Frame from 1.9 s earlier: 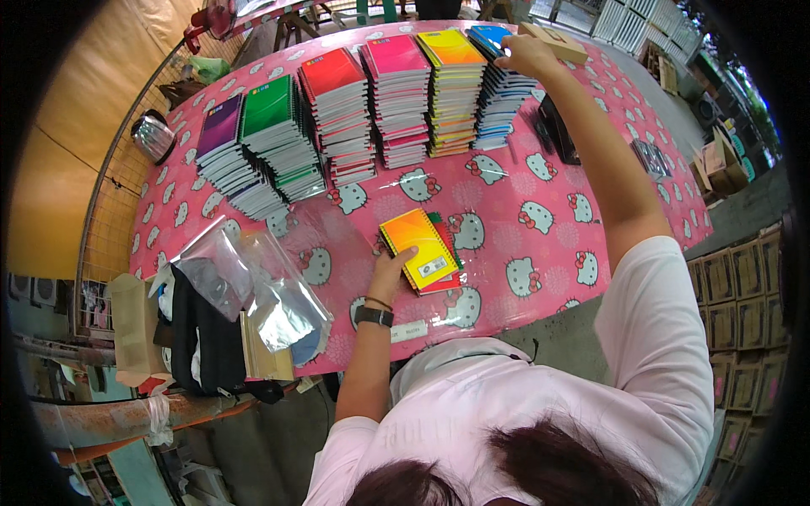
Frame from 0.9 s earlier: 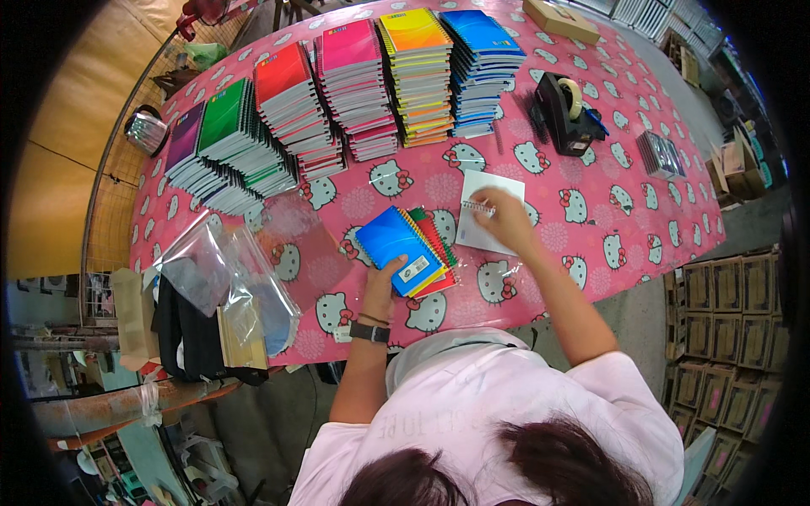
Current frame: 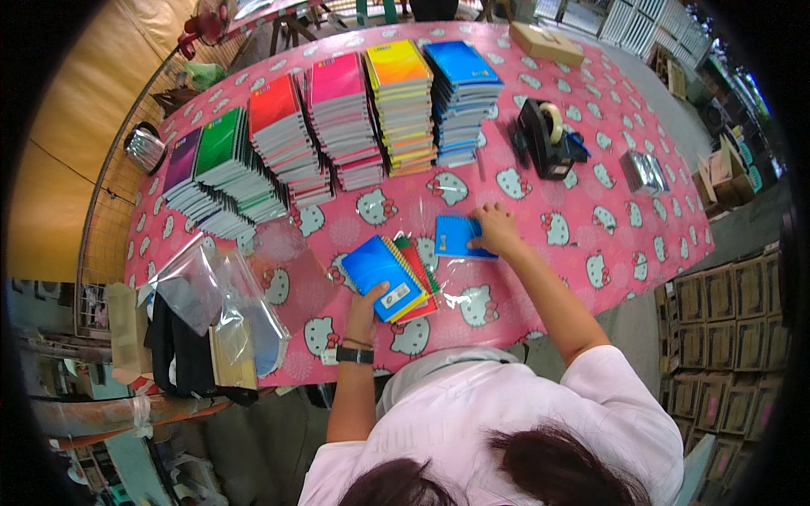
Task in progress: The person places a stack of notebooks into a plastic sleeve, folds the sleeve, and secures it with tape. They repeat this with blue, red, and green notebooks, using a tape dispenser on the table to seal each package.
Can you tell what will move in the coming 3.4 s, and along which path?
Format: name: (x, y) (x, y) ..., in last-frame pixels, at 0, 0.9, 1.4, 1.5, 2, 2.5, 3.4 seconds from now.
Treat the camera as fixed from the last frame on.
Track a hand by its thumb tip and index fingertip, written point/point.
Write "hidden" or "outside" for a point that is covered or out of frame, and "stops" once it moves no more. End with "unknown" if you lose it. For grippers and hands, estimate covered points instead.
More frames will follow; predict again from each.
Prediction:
stack of multicolored spiral notebooks: (389, 278) (385, 279) (390, 275) (390, 277) (390, 277) (357, 262) (423, 262)
blue spiral notebook: (464, 237) (455, 35) (463, 57) (462, 59) (476, 59) stops
left hand: (386, 285)/(383, 276) (384, 285)/(381, 277) (386, 283)/(385, 273) (387, 284)/(385, 274) (388, 284)/(386, 274) (360, 283)/(345, 261) (433, 286)/(396, 236)
right hand: (474, 244)/(477, 215) (483, 36)/(472, 24) (469, 68)/(487, 62) (468, 66)/(491, 61) (484, 62)/(507, 66) (441, 300)/(429, 263) (428, 289)/(430, 233)

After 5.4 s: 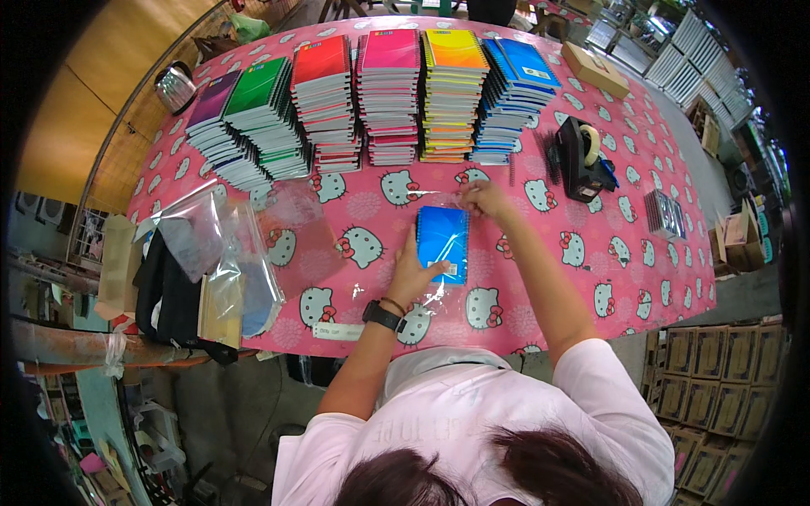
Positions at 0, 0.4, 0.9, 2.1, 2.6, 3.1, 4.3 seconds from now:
left hand: (446, 263)/(411, 225) (440, 263)/(408, 235) (417, 254)/(411, 241) (426, 269)/(428, 254) (423, 256)/(423, 226) (433, 267)/(427, 228) (436, 269)/(436, 225)
right hand: (457, 192)/(461, 188) (469, 229)/(474, 212) (451, 255)/(461, 221) (434, 239)/(444, 243) (445, 253)/(440, 246) (448, 290)/(439, 230) (587, 168)/(595, 163)

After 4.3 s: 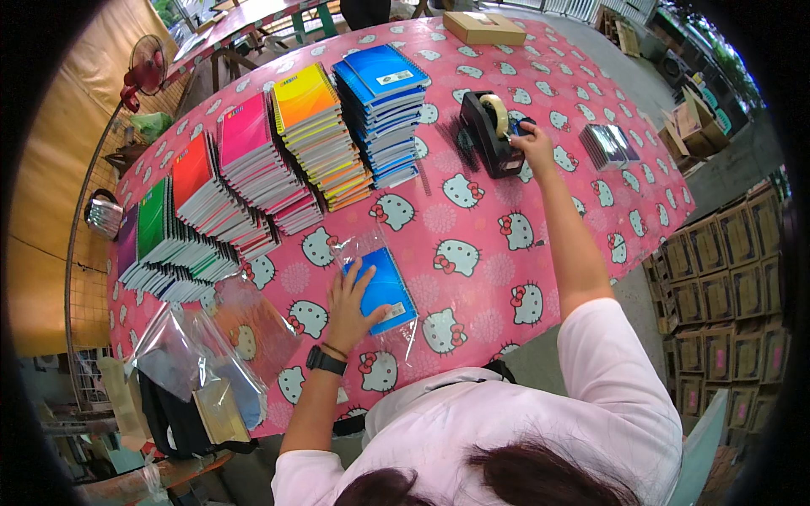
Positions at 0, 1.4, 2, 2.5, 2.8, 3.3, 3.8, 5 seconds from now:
stack of multicolored spiral notebooks: (381, 290) (373, 288) (378, 304) (373, 308) (375, 304) (382, 299) (379, 302) (385, 302)
clear plastic wrapping sheet: (380, 290) (372, 283) (377, 298) (372, 306) (375, 303) (382, 296) (376, 297) (385, 298)
left hand: (389, 310)/(372, 268) (365, 323)/(337, 283) (379, 334)/(334, 289) (373, 345)/(368, 333) (354, 349)/(357, 319) (368, 338)/(385, 305) (367, 352)/(358, 315) (380, 347)/(392, 310)
right hand: (511, 138)/(519, 128) (418, 304)/(407, 255) (428, 306)/(421, 260) (436, 321)/(400, 302) (434, 327)/(387, 321) (395, 253)/(384, 260) (460, 303)/(418, 293) (518, 148)/(519, 146)

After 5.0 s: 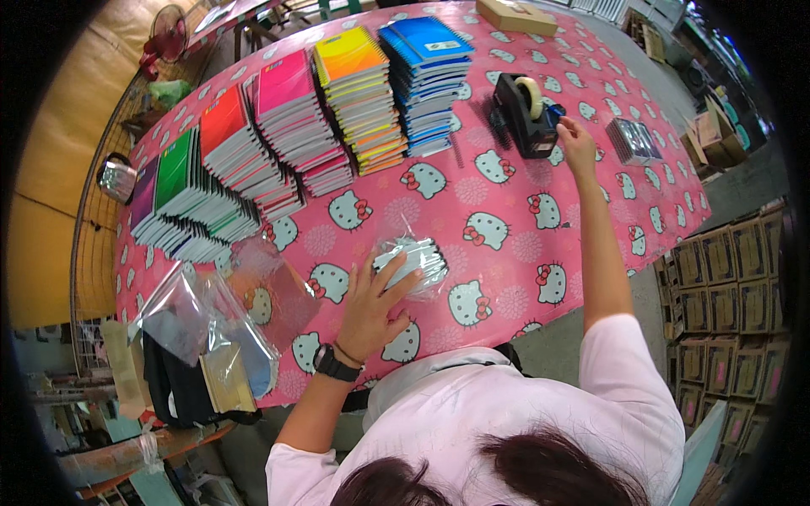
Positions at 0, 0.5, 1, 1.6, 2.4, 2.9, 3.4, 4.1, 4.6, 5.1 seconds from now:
stack of multicolored spiral notebooks: (411, 267) (406, 266) (404, 268) (409, 267) (403, 270) (398, 278) (387, 278) (395, 278) stops
clear plastic wrapping sheet: (411, 262) (406, 262) (403, 265) (409, 263) (403, 269) (398, 278) (387, 278) (395, 275) stops
left hand: (401, 315)/(418, 274) (399, 315)/(415, 274) (404, 321)/(416, 272) (411, 292)/(412, 264) (412, 291)/(406, 262) (394, 266)/(388, 243) (413, 317)/(401, 285) (416, 319)/(403, 286) (420, 326)/(412, 281) (401, 320)/(407, 269)
right hand: (543, 129)/(543, 127) (546, 131)/(547, 138) (410, 242)/(430, 241) (440, 296)/(432, 284) (428, 290)/(414, 250) (398, 281)/(412, 261) (438, 221)/(441, 222) (544, 146)/(544, 154) (400, 267)/(421, 251) (431, 253)/(440, 251)

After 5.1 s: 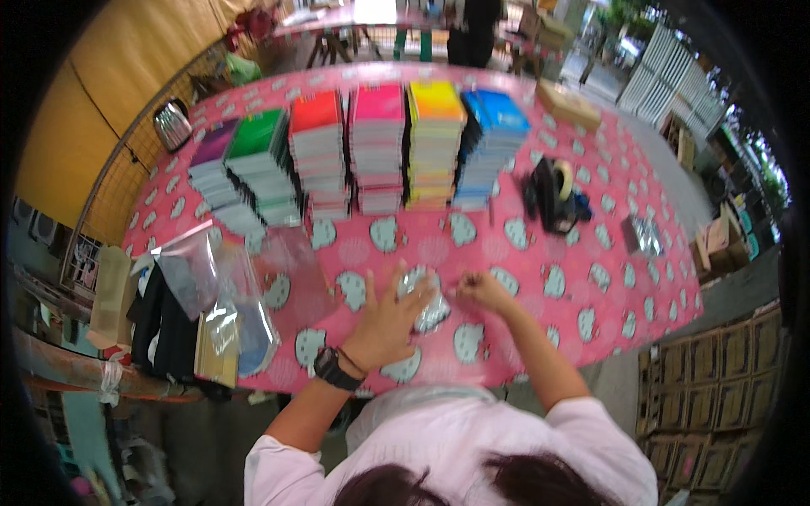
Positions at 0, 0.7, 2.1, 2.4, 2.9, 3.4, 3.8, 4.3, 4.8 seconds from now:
stack of multicolored spiral notebooks: (421, 300) (440, 290) (429, 281) (431, 284) stops
clear plastic wrapping sheet: (421, 300) (441, 283) (429, 277) (431, 282) stops
left hand: (412, 340)/(434, 293) (446, 314)/(427, 266) (419, 300)/(424, 273) (419, 311)/(424, 299) (387, 326)/(408, 290) (405, 327)/(438, 293) (409, 329)/(434, 294) (413, 328)/(432, 295) (415, 330)/(436, 292)
right hand: (449, 292)/(458, 293) (449, 316)/(447, 274) (473, 303)/(467, 277) (469, 311)/(456, 287) (474, 322)/(439, 301) (445, 277)/(429, 260) (557, 207)/(558, 205) (572, 215)/(570, 221) (432, 269)/(444, 271)

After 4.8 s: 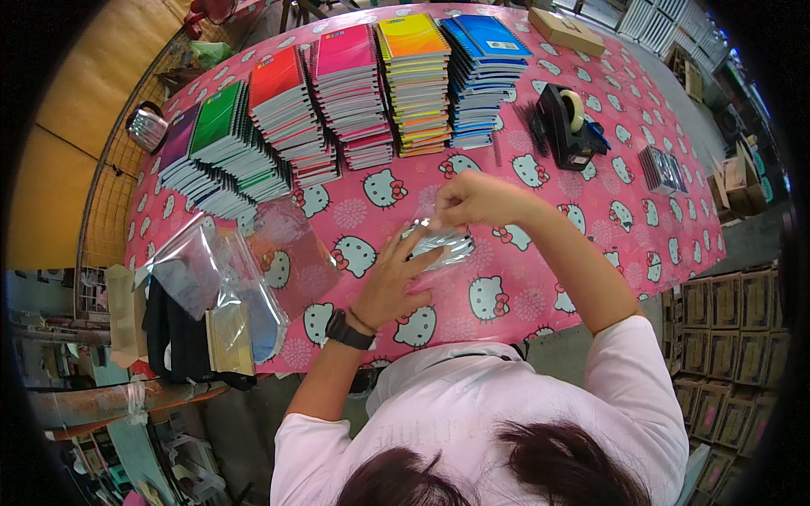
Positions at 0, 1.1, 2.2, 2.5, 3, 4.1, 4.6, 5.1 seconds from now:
stack of multicolored spiral notebooks: (439, 244) (437, 239) (440, 249) (444, 250) (430, 259) (441, 249) (441, 254) (467, 236)
clear plastic wrapping sheet: (439, 242) (436, 228) (440, 249) (444, 247) (430, 257) (442, 249) (441, 254) (468, 236)
left hand: (427, 293)/(445, 249) (409, 206)/(398, 186) (436, 241)/(427, 211) (429, 239)/(401, 203) (448, 302)/(443, 266) (451, 297)/(454, 255) (454, 287)/(462, 241) (479, 234)/(450, 187)
right hand: (436, 226)/(451, 225) (452, 198)/(443, 189) (440, 258)/(457, 240) (443, 238)/(458, 232) (559, 149)/(557, 147) (446, 237)/(468, 223) (450, 233)/(459, 233) (487, 271)/(504, 221)

